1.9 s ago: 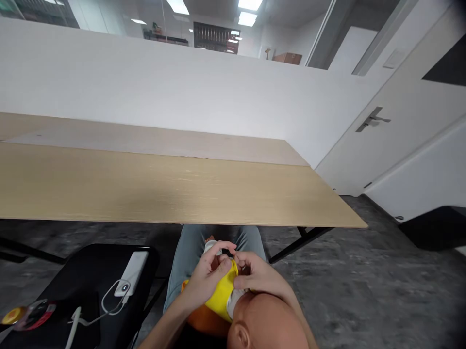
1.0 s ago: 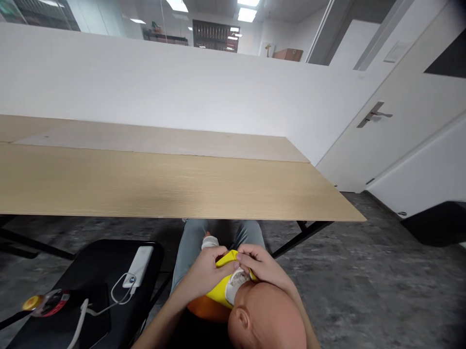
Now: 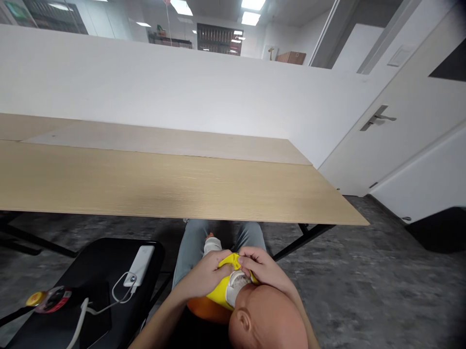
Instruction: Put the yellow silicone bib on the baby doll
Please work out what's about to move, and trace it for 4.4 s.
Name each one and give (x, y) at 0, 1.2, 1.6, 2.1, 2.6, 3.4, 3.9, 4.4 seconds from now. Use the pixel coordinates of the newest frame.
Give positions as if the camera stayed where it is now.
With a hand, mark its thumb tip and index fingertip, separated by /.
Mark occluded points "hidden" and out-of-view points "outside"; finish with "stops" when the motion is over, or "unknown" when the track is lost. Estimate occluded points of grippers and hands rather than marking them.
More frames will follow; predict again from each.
baby doll: (244, 293) (243, 291) (243, 291) (243, 291) (242, 290) (238, 289) (238, 288) (236, 284)
yellow silicone bib with orange pocket: (217, 295) (216, 293) (217, 293) (215, 293) (212, 293) (207, 301) (212, 303) (207, 305)
left hand: (234, 266)/(232, 272) (228, 265)/(231, 268) (229, 264)/(232, 267) (229, 264)/(235, 266) (229, 268)/(225, 272) (207, 285)/(205, 292) (217, 290)/(223, 269) (223, 283)/(231, 263)
right hand: (238, 258)/(245, 270) (241, 251)/(246, 261) (242, 247)/(246, 257) (244, 244)/(248, 253) (246, 240)/(249, 249) (255, 231)/(251, 237) (251, 231)/(248, 240) (249, 233)/(246, 242)

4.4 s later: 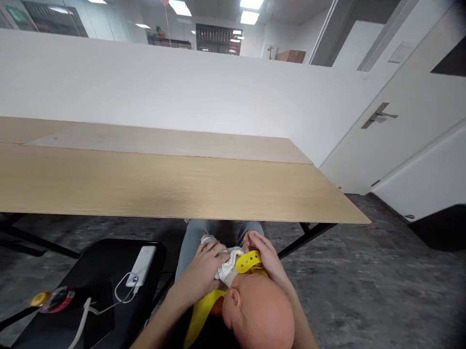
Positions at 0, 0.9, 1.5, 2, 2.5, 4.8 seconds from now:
baby doll: (237, 283) (226, 265) (237, 208) (231, 197) (231, 187) (234, 186)
yellow silicone bib with orange pocket: (208, 304) (221, 288) (236, 219) (232, 184) (231, 180) (234, 179)
left hand: (224, 283)/(232, 263) (221, 244)/(216, 248) (230, 174)/(221, 187) (228, 162)/(223, 165) (224, 164)/(220, 167) (219, 156)/(217, 154)
right hand: (250, 232)/(247, 241) (243, 251)/(241, 249) (255, 182)/(259, 184) (241, 164)/(243, 166) unknown

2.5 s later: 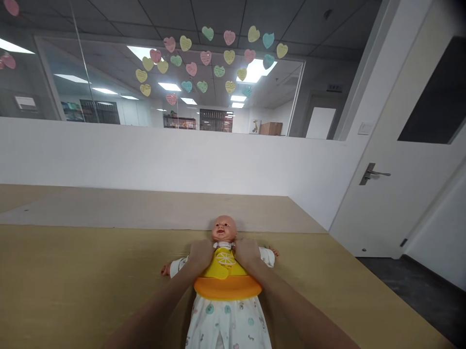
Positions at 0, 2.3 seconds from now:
left hand: (215, 246)/(211, 249) (211, 232)/(209, 226)

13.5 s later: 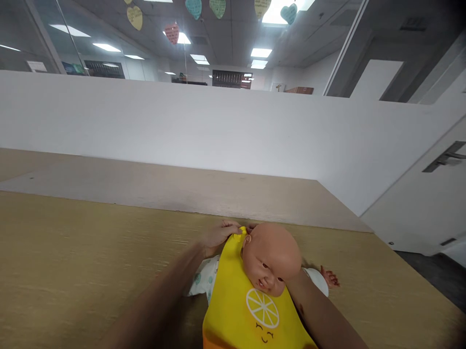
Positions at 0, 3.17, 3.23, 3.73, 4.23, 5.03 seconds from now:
baby doll: (255, 308) (245, 313) (245, 314) hidden hidden hidden
yellow silicone bib with orange pocket: (251, 312) (247, 290) (245, 291) hidden hidden hidden

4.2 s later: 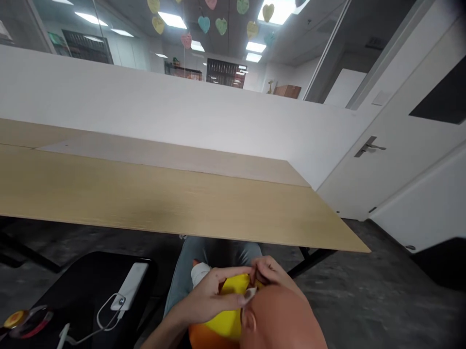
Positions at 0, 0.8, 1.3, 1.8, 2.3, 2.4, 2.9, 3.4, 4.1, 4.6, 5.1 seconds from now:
baby doll: (253, 308) (248, 330) (247, 329) (245, 325) (244, 324) (244, 324) (242, 323) (242, 321) (240, 316) (238, 313) (238, 306)
yellow silicone bib with orange pocket: (221, 320) (217, 328) (217, 326) (216, 326) (215, 325) (215, 325) (213, 324) (210, 324) (210, 333) (208, 337) (208, 327)
left hand: (245, 306)/(252, 272) (238, 290)/(238, 276) (244, 291)/(239, 291) (241, 283)/(235, 295) (231, 289)/(236, 294) (232, 289)/(237, 293) (232, 286)/(233, 286) (222, 292)/(221, 301) (218, 293)/(227, 294) (220, 317)/(232, 280) (222, 294)/(223, 288)

